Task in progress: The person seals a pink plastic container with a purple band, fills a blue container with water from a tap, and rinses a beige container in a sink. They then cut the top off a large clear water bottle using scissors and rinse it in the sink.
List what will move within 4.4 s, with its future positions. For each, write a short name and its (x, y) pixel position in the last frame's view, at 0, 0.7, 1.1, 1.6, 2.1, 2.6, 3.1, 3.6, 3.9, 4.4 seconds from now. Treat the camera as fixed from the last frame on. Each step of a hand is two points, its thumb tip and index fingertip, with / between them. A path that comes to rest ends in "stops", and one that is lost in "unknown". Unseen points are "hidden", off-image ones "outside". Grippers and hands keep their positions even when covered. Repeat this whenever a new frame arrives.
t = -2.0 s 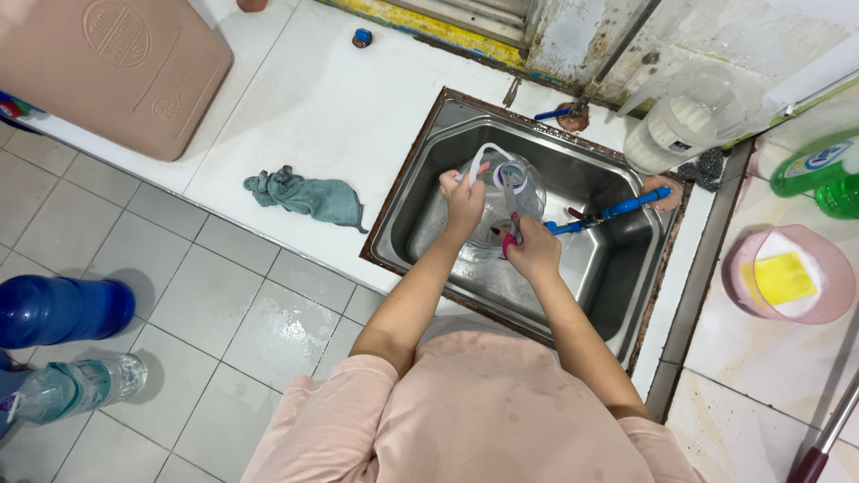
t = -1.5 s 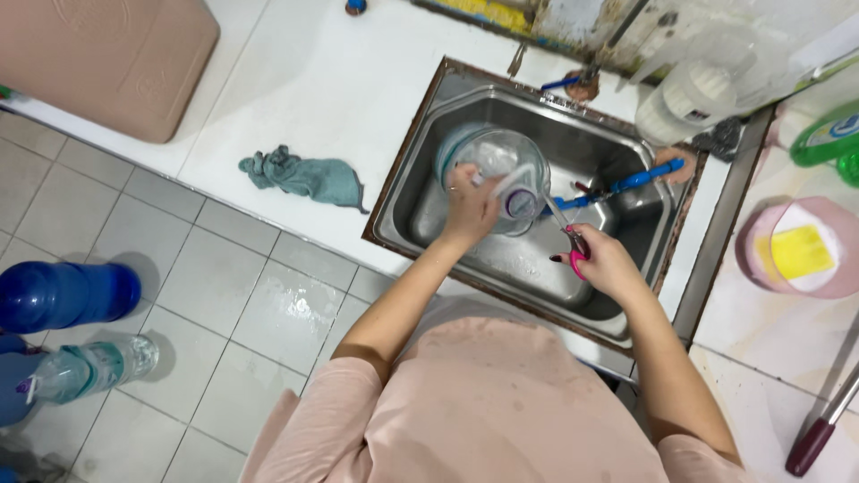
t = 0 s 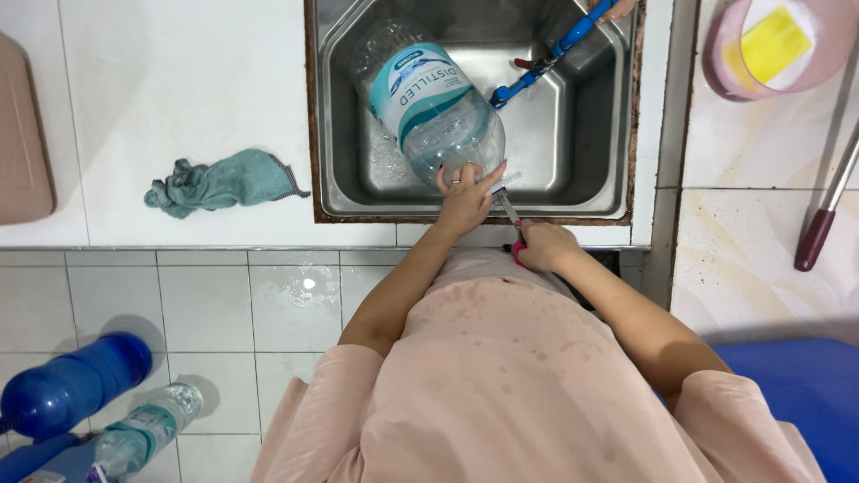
left hand: (491, 193)/(510, 163) (483, 195)/(500, 158) (480, 195)/(503, 163) stops
right hand: (511, 247)/(523, 234) (515, 249)/(527, 237) (511, 251)/(522, 244) (503, 248)/(497, 247) (518, 255)/(522, 239) (509, 257)/(514, 254) (502, 259)/(512, 251) (497, 249)/(512, 242) (511, 255)/(524, 246) (498, 255)/(496, 248)

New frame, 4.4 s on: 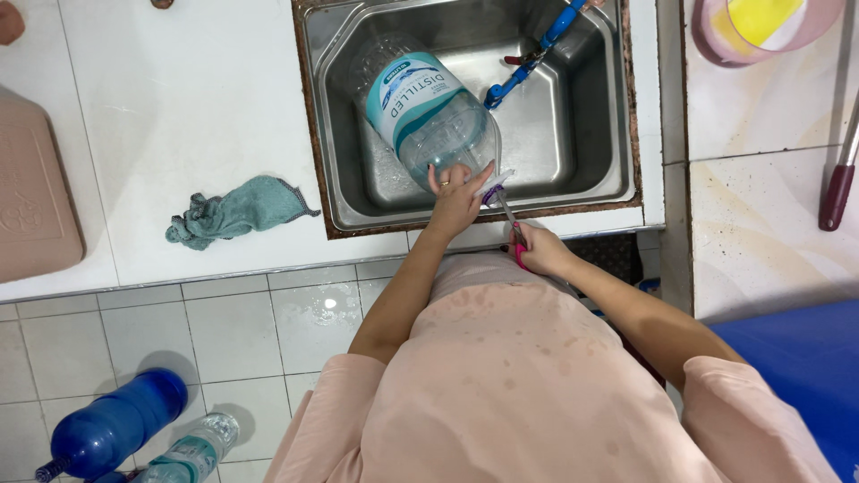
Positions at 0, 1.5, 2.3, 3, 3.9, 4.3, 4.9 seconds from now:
large clear water bottle with teal label: (431, 117) (430, 117) (429, 113) (425, 95) (448, 97) (458, 99) (444, 108)
pink-handled scissors: (514, 228) (540, 221) (521, 217) (554, 197) (703, 170) (565, 189) (546, 182)
purple plastic seal strip: hidden hidden hidden (556, 135) (731, 135) stops
left hand: (479, 194)/(498, 162) (473, 182)/(484, 148) (470, 178)/(483, 143) (437, 124)/(440, 92) (461, 131)/(471, 109) (499, 143)/(514, 119) (517, 154)/(527, 131)
right hand: (510, 251)/(507, 244) (513, 216)/(517, 221) (500, 223)/(504, 224) (523, 208)/(527, 207) (720, 142)/(690, 157) (565, 220)/(569, 195) (568, 210)/(563, 189)

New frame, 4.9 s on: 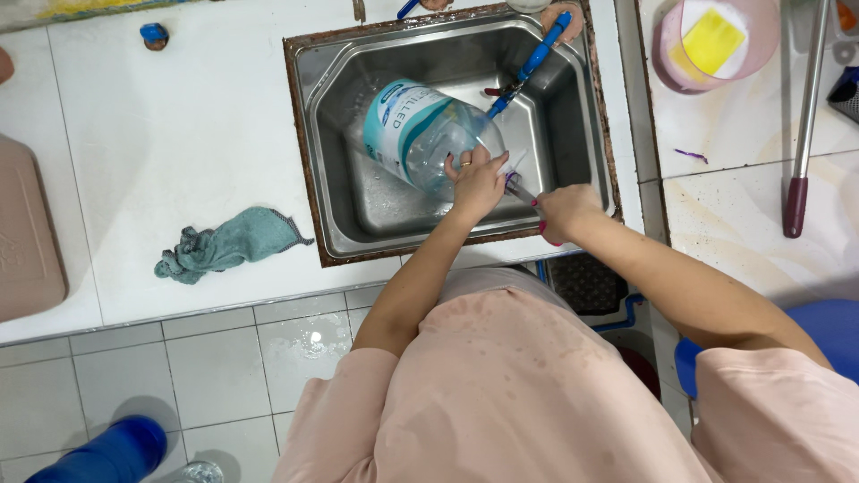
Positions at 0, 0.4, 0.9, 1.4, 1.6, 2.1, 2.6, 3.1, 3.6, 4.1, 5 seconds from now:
pink-handled scissors: (532, 203) (523, 228) (525, 224) (519, 233) (520, 236) (518, 231) (524, 225) (515, 238) (510, 233) (499, 220) (503, 197)
left hand: (502, 178)/(511, 156) (497, 195)/(508, 170) (494, 195)/(506, 170) (490, 207)/(504, 184) (492, 205)/(505, 183) (490, 204)/(504, 184) (485, 199)/(502, 178) (486, 206)/(503, 186) (494, 167)/(508, 147) (497, 143)/(507, 126) (493, 130)/(503, 113)
right hand: (554, 228)/(548, 208) (531, 247)/(530, 238) (540, 246)/(539, 228) (537, 252)/(534, 249) (533, 255)/(533, 248) (537, 254)/(532, 237) (533, 245)/(532, 237) (528, 263)/(525, 248) (487, 229)/(493, 232) (494, 202)/(498, 199) (489, 215)/(501, 213)

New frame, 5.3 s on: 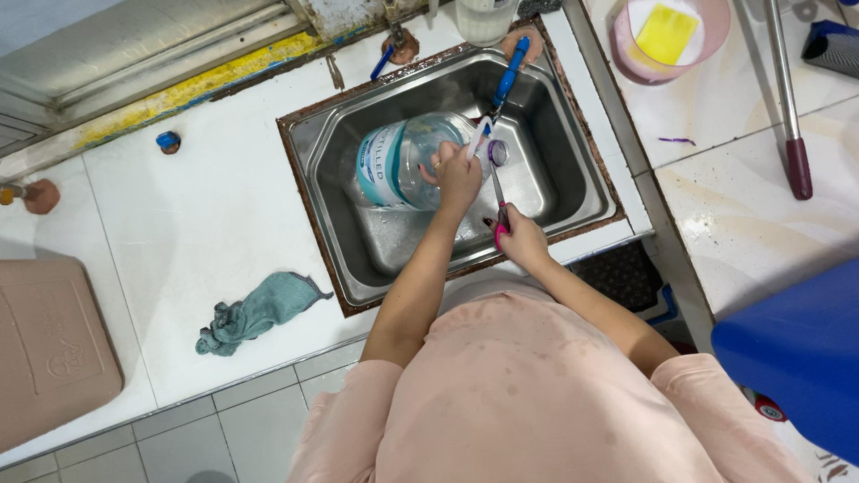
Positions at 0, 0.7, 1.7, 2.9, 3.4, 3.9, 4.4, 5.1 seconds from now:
large clear water bottle with teal label: (419, 161) (410, 150) (404, 156) (385, 165) (387, 167) (386, 169) (392, 175) (398, 194)
pink-handled scissors: (499, 205) (493, 198) (466, 151) (443, 153) (447, 146) (452, 152) (447, 154) (460, 172)
left hand: (475, 160)/(483, 147) (451, 131)/(452, 112) (451, 157)/(421, 104) (406, 136)/(374, 104) (409, 130)/(378, 104) (415, 129)/(377, 114) (419, 137)/(390, 115) (427, 154)/(396, 129)
right hand: (492, 219)/(505, 215) (477, 217)/(488, 209) (471, 160)/(471, 138) (452, 169)/(430, 124) (464, 152)/(426, 117) (471, 164)/(430, 119) (470, 164)/(428, 124) (479, 173)/(431, 139)

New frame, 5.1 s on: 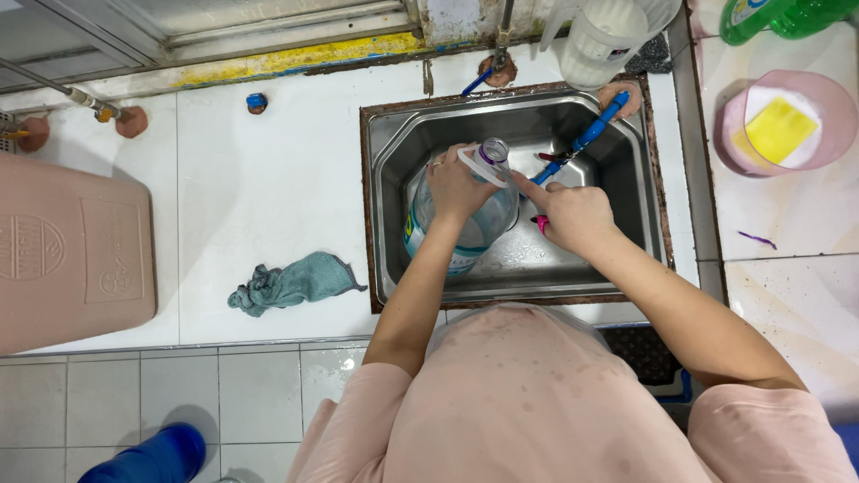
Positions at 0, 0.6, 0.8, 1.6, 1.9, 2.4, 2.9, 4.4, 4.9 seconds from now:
large clear water bottle with teal label: (463, 212) (463, 214) (465, 214) (467, 213) (461, 212) (441, 223) (444, 222) (443, 222) (457, 226)
pink-handled scissors: (533, 209) (534, 215) (533, 212) (523, 192) (542, 208) (489, 232) (488, 230) (471, 242) (479, 222)
left hand: (502, 182)/(480, 149) (503, 184)/(482, 152) (504, 185)/(484, 152) (510, 189)/(492, 154) (498, 186)/(479, 155) (447, 209)/(432, 175) (441, 212)/(426, 177) (431, 221)/(423, 182) (450, 234)/(441, 191)
right hand: (551, 216)/(515, 171) (553, 227)/(522, 177) (549, 224)/(518, 177) (542, 205)/(515, 163) (544, 230)/(527, 172) (487, 260)/(477, 196) (482, 253)/(468, 197) (472, 261)/(453, 206) (467, 237)/(474, 169)

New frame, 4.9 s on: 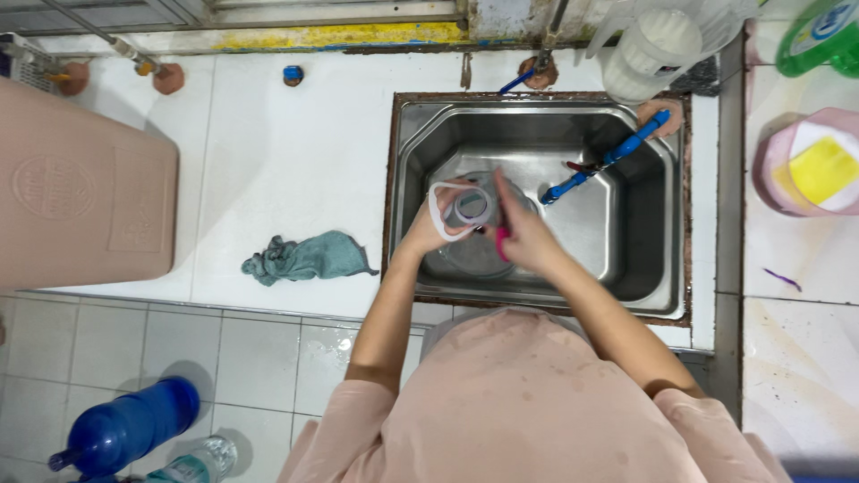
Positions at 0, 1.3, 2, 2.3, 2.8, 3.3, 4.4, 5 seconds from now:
large clear water bottle with teal label: (479, 224) (478, 206) (461, 184) (460, 182) (474, 211) (477, 210) stops
pink-handled scissors: (502, 223) (548, 279) (491, 210) (474, 221) (509, 243) (498, 242) (484, 237) (469, 237)
left hand: (470, 231)/(467, 186) (479, 282)/(502, 244) (413, 201)/(403, 173) (455, 189)/(430, 162) (445, 218)/(447, 188) (446, 223)/(441, 190) (446, 219)/(439, 187) (439, 214)/(428, 182)
right hand: (489, 236)/(505, 169) (556, 305)/(523, 262) (472, 227)/(483, 169) (453, 230)/(467, 170) (507, 260)/(497, 209) (499, 262)/(482, 214) (479, 253)/(472, 203) (452, 251)/(453, 199)

